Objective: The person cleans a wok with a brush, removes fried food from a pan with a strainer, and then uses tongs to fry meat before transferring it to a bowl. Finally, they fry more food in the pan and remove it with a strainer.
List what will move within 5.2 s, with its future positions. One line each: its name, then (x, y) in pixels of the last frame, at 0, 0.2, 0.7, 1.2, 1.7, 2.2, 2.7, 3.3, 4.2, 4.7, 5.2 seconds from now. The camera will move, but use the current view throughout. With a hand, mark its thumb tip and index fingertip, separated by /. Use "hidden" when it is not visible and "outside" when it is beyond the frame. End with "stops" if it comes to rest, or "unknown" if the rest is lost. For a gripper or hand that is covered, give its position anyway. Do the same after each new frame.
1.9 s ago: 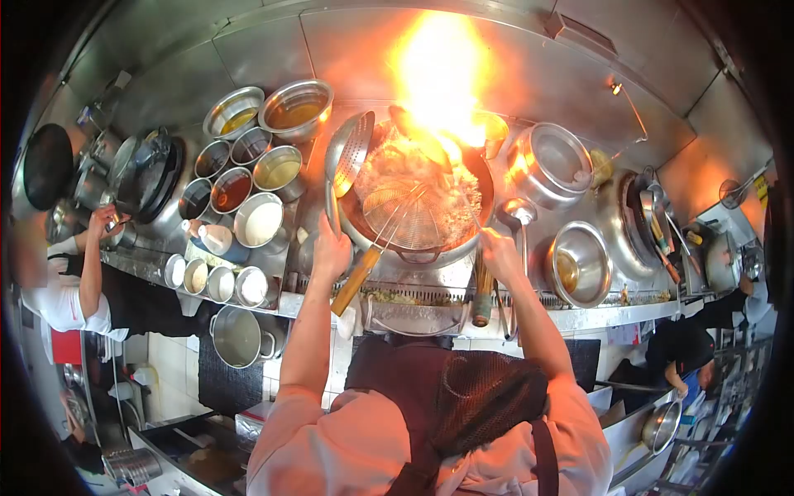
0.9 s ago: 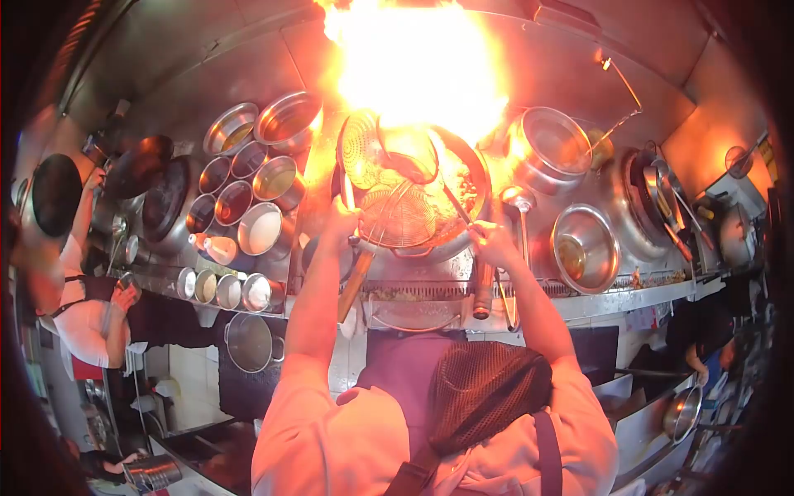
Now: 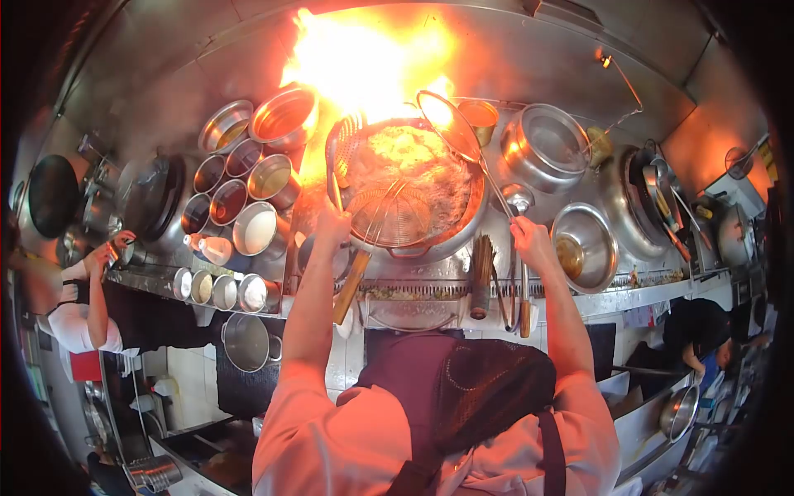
perforated steel skimmer ladle: (344, 151) (350, 148) (365, 126) (372, 147) (318, 152) (332, 151) (363, 143) (342, 140) (332, 159) (336, 167) (294, 241)
fine mesh strainer with metal handle: (449, 126) (454, 136) (448, 148) (396, 94) (384, 140) (426, 129) (432, 142) (422, 130) (417, 97) (398, 140) (393, 141)
fried meat pieces: hidden hidden hidden hidden (328, 161) (336, 162) (349, 157) (363, 152) (368, 153) (359, 162) (305, 242)
left hand: (348, 211)/(332, 195) (353, 201)/(343, 190) (377, 196)/(366, 179) (380, 196)/(373, 203) (340, 219)/(332, 213) (348, 213)/(336, 206) (373, 197)/(365, 191) (366, 199)/(355, 190) (336, 222)/(333, 226) (326, 233)/(338, 226) (293, 316)/(299, 301)
right hand: (514, 223)/(513, 219) (506, 225)/(504, 223) (481, 224)/(471, 224) (471, 210)/(470, 205) (458, 216)/(460, 221) (506, 228)/(505, 227) (487, 213)/(480, 214) (480, 213)/(470, 216) (495, 217)/(494, 214) (497, 200)/(496, 197) (488, 203)/(486, 201)

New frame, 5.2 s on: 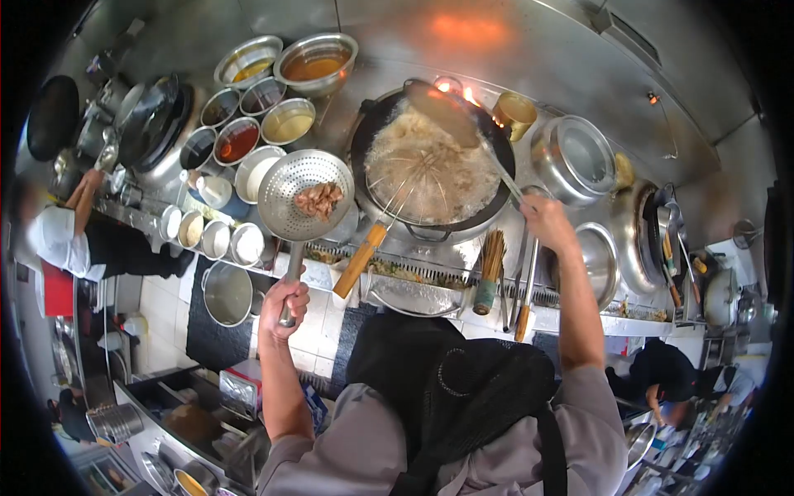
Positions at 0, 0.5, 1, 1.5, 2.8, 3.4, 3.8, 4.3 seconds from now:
perforated steel skimmer ladle: (306, 197) (321, 224) (325, 217) stops
fine mesh strainer with metal handle: (443, 114) (433, 109) (427, 107) (470, 110) (456, 117) (419, 115) (445, 146) (433, 132)
fried meat pieces: (319, 200) (330, 227) (333, 219) stops
left hand: (295, 282)/(303, 265) (293, 292)/(306, 283) (364, 265)/(362, 233) (348, 265)/(353, 233) (346, 269)/(348, 235) (350, 273)/(349, 239) stops
right hand: (526, 205)/(523, 201) (546, 173)/(544, 165) (542, 154)/(538, 152) (571, 188)/(568, 185) (520, 197)/(513, 197) (538, 182)/(517, 159) (550, 210)/(525, 187) (558, 202)/(531, 177)

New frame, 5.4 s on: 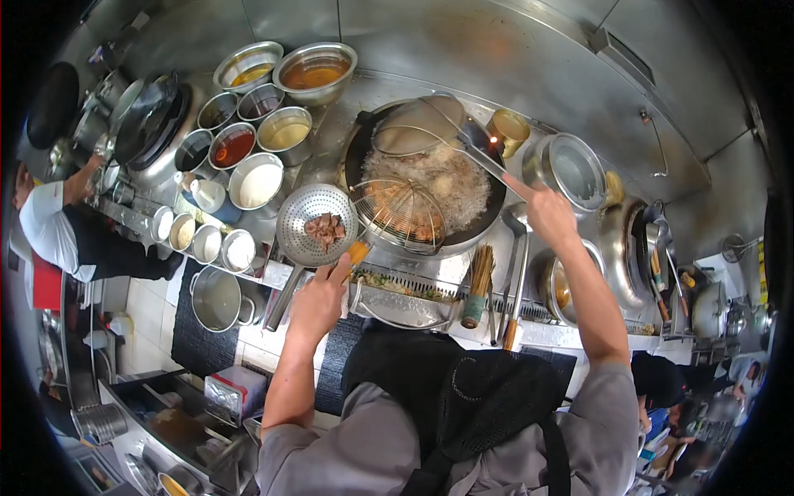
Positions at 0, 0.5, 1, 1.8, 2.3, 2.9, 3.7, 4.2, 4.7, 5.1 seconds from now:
perforated steel skimmer ladle: (316, 227) (316, 227) (316, 227) (316, 227) (316, 227) (316, 227) (317, 228) (304, 235) (393, 145) (385, 155)
fine mesh strainer with metal handle: (419, 126) (435, 125) (500, 125) (515, 148) (478, 160) (434, 150) (465, 121) (478, 126) (449, 100) (502, 96)
wire spider strainer with wooden handle: (397, 215) (394, 214) (395, 213) (395, 213) (394, 214) (396, 214) (410, 205) stops
fried meat pieces: (325, 229) (325, 229) (325, 229) (325, 229) (325, 229) (325, 229) (326, 230) (312, 237) (400, 156) (392, 168)
left hand: (341, 288)/(344, 254) (335, 283)/(340, 250) (333, 280)/(339, 250) (333, 281)/(337, 249) (333, 283)/(336, 248) (335, 283)/(335, 254) (300, 288)/(288, 280) (298, 331)/(292, 329) (376, 230)/(368, 231) (367, 248)/(360, 251)
right hand: (537, 203)/(510, 176) (534, 220)/(528, 196) (572, 258)/(571, 237) (552, 267)/(553, 254) (484, 253)/(479, 250) (471, 237)/(467, 232) (502, 226)/(500, 220) (506, 229)/(502, 223) (505, 243)/(500, 228) (530, 245)/(530, 229)

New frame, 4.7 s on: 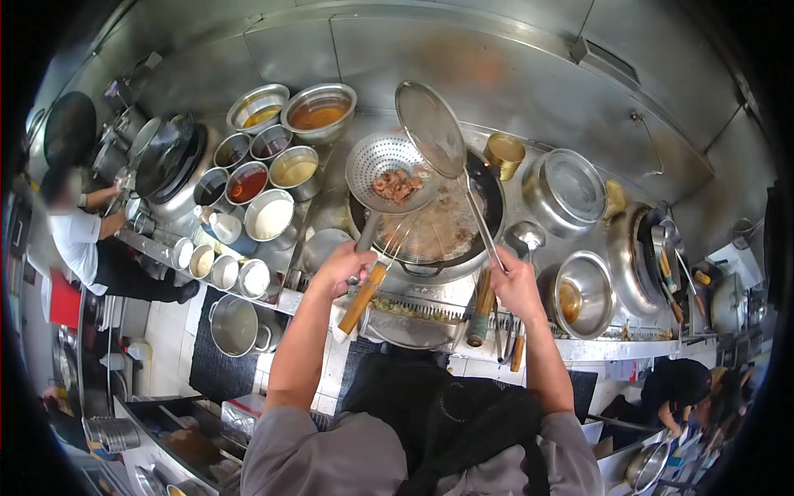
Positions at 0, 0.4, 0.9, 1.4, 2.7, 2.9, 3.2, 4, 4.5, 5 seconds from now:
perforated steel skimmer ladle: (390, 176) (382, 186) (304, 261) (320, 262) (327, 253) stops
fine mesh strainer with metal handle: (431, 130) (480, 120) (468, 154) (459, 156) (512, 194) (520, 200) (500, 196) (464, 157) (433, 170) (453, 163)
fried meat pieces: (397, 186) (390, 198) (310, 270) (325, 271) (332, 260) stops
left hand: (375, 254)/(369, 256) (367, 270)/(361, 272) (304, 344)/(300, 343) (311, 333)/(308, 332) (353, 308)/(356, 279) (353, 309)/(360, 277) (352, 308)/(352, 276) (353, 312)/(347, 280) stops
right hand: (493, 257)/(489, 243) (521, 257)/(520, 243) (520, 240)/(520, 232) (502, 241)/(499, 237) (552, 302)/(544, 284) (555, 308)/(549, 289) (558, 303)/(554, 287) (527, 245)/(524, 238) (496, 237)/(492, 233) (510, 245)/(503, 239)

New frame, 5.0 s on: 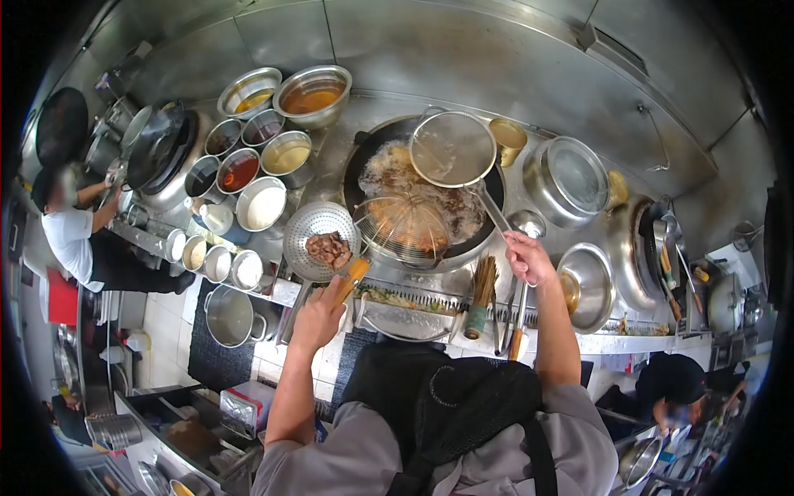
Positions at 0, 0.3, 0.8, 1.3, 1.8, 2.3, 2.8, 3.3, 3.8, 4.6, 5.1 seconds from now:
fine mesh strainer with metal handle: (453, 150) (431, 141) (402, 173) (431, 186) (414, 196) (398, 176) (415, 156) (405, 186) (433, 194) (407, 166) (436, 145)
right hand: (510, 238)/(504, 231) (526, 235)/(521, 218) (514, 222)/(495, 199) (548, 221)/(529, 209) (533, 245)/(512, 231) (484, 259)/(477, 235) (482, 249)/(475, 226) (503, 262)/(491, 239) (554, 269)/(536, 243) (485, 261)/(478, 238) (509, 245)/(505, 230)

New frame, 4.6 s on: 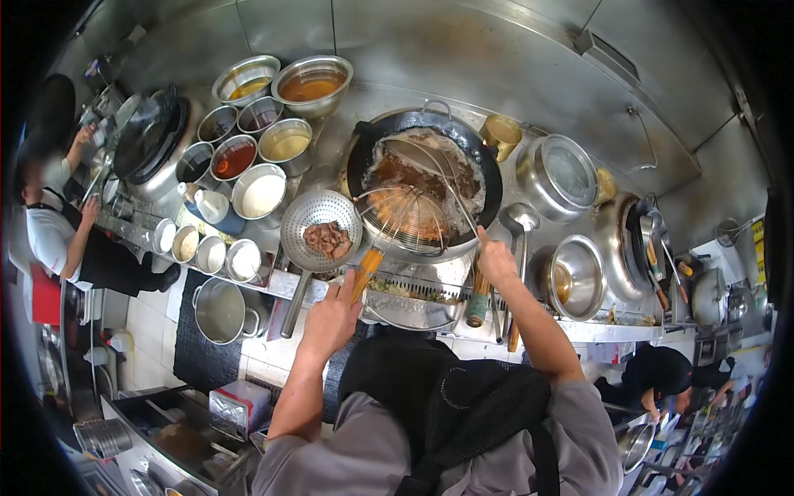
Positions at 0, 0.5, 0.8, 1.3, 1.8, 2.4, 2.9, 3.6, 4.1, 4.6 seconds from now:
fine mesh strainer with metal handle: (413, 155) (447, 134) (464, 142) (501, 151) (477, 175) (431, 159) (456, 144) (481, 176) (463, 141) (319, 188)
right hand: (489, 249)/(481, 227) (516, 232)/(511, 218) (552, 243)/(548, 233) (573, 251)/(568, 241) (500, 258)/(499, 251) (491, 231)/(479, 225) (506, 232)/(497, 225) (502, 260)/(501, 257) (499, 243)/(494, 235) (432, 274)/(424, 267)

